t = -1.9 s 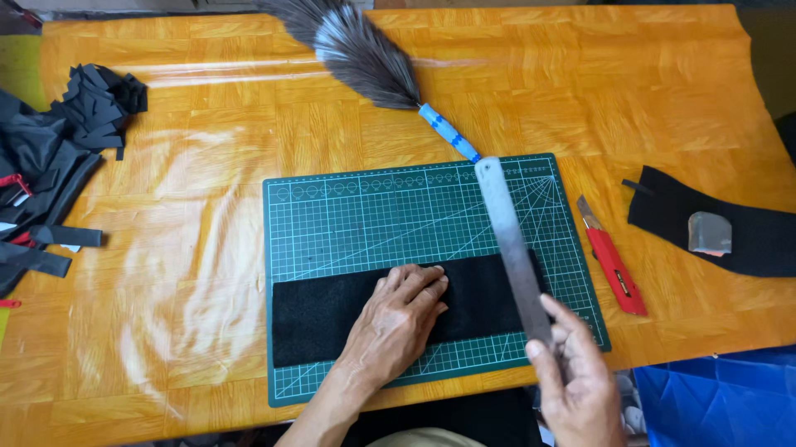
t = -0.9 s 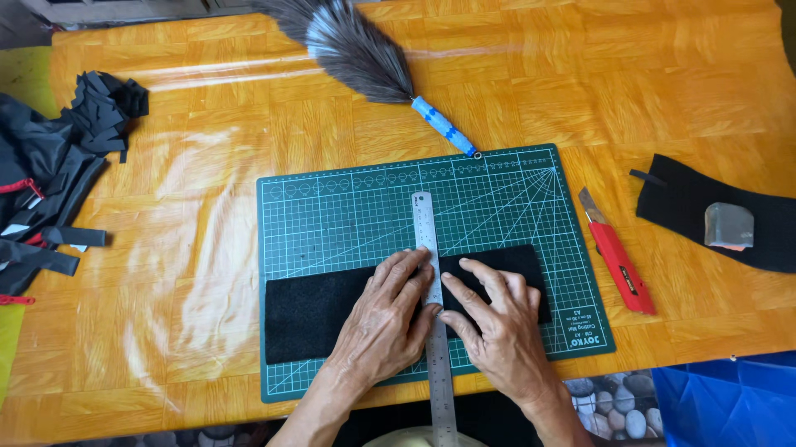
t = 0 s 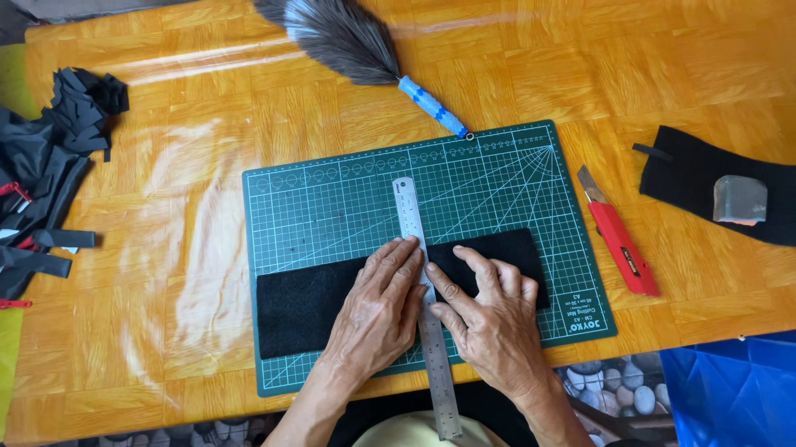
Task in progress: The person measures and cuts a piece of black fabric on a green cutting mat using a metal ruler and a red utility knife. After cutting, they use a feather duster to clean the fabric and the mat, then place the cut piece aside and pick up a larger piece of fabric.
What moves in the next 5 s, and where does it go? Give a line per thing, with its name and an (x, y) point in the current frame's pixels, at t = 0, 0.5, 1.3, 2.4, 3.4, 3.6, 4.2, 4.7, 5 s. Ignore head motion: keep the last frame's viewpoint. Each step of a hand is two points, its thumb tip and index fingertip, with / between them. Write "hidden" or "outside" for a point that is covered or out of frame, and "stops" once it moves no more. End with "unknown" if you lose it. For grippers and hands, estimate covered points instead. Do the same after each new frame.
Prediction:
right hand: (432, 308)/(426, 268) (411, 349)/(429, 269) (411, 348)/(430, 267) outside/(459, 392) (432, 443)/(454, 383) (429, 445)/(443, 371) stops

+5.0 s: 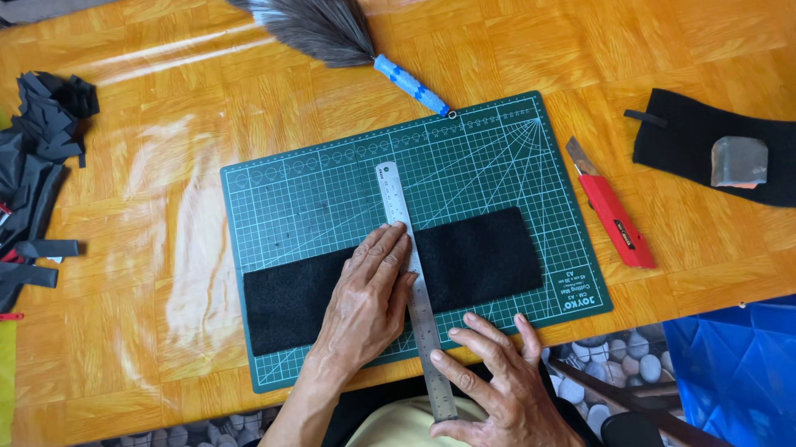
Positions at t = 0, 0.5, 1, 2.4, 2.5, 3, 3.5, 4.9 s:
left hand: (412, 274)/(410, 236) (411, 274)/(411, 236) (410, 273)/(410, 238) (412, 275)/(411, 239) (413, 276)/(411, 239) (413, 276)/(411, 238) (413, 278)/(411, 237) (413, 277)/(415, 260)

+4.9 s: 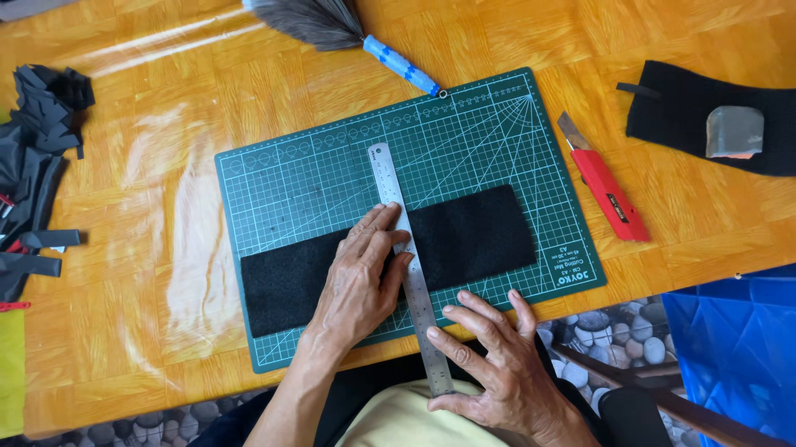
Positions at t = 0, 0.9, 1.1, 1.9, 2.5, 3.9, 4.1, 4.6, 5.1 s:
red utility knife: (603, 180) (603, 180) (600, 174) (508, 284) (448, 279) (436, 296) (437, 297) (447, 323) (454, 343)
left hand: (407, 254)/(409, 238) (423, 302)/(409, 239) (424, 302)/(409, 244) (419, 299)/(407, 240) (418, 299)/(406, 245) (414, 293)/(406, 251) (409, 290)/(405, 250) (409, 286)/(406, 249) (407, 278)/(404, 251)
right hand: (423, 404)/(430, 334) (472, 334)/(493, 272) (584, 180)/(596, 159) (501, 263)/(498, 212) (426, 256)/(422, 217) (412, 288)/(418, 239) (413, 292)/(418, 243) (420, 322)/(425, 269) (428, 346)/(432, 289)

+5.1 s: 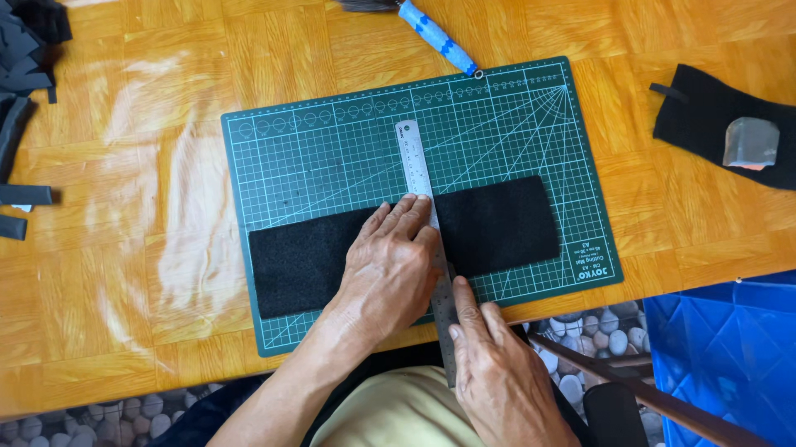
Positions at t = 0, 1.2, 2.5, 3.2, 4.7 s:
red utility knife: (474, 333) (480, 350) (466, 265) (462, 272) (474, 308)
right hand: (451, 335)/(458, 277) (454, 355)/(463, 298) (447, 264)/(452, 205) (449, 281)/(446, 218) (455, 313)/(455, 251)

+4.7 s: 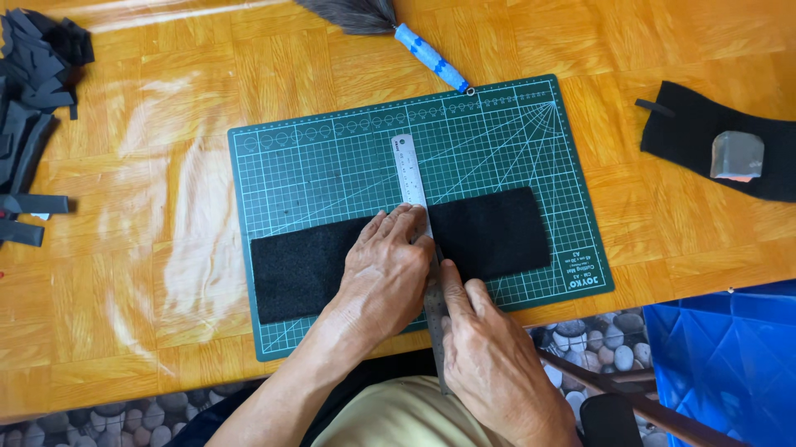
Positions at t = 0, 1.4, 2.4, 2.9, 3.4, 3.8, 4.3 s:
red utility knife: (463, 314) (489, 363) (462, 268) (461, 269) (458, 271) (459, 277) (462, 298)
left hand: (419, 266)/(425, 238) (418, 268)/(427, 241) (423, 285)/(424, 244) (418, 281)/(423, 248) (419, 281)/(424, 244) (422, 278)/(423, 247) (420, 279)/(421, 254)
right hand: (445, 320)/(446, 259) (472, 376)/(471, 307) (446, 267)/(446, 209) (445, 268)/(444, 210) (445, 272)/(440, 212) (444, 282)/(439, 219) (437, 299)/(442, 243)

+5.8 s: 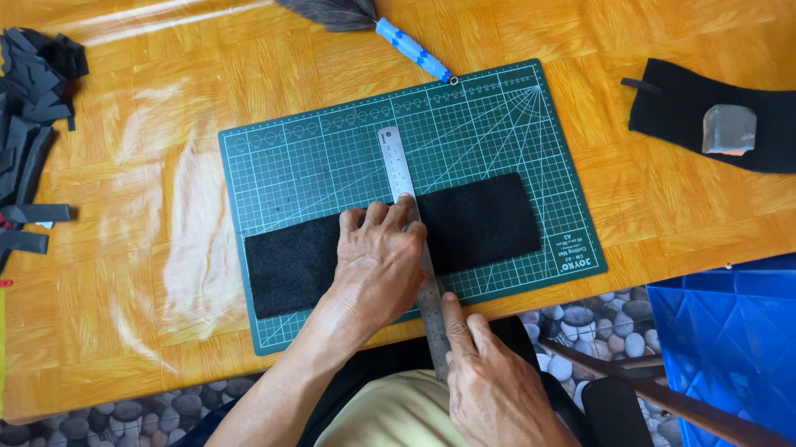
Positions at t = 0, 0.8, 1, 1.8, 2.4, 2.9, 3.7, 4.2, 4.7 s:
red utility knife: (466, 348) (450, 263) (448, 263) (446, 266) (452, 290) (456, 309) (464, 341) (474, 358) (464, 281)
right hand: (451, 367)/(450, 296) (434, 251)/(436, 199) (429, 252)/(432, 202) (426, 270)/(427, 215) (430, 291)/(432, 233) (438, 316)/(436, 253) (446, 352)/(446, 287) (467, 374)/(464, 305) (442, 295)/(460, 231)

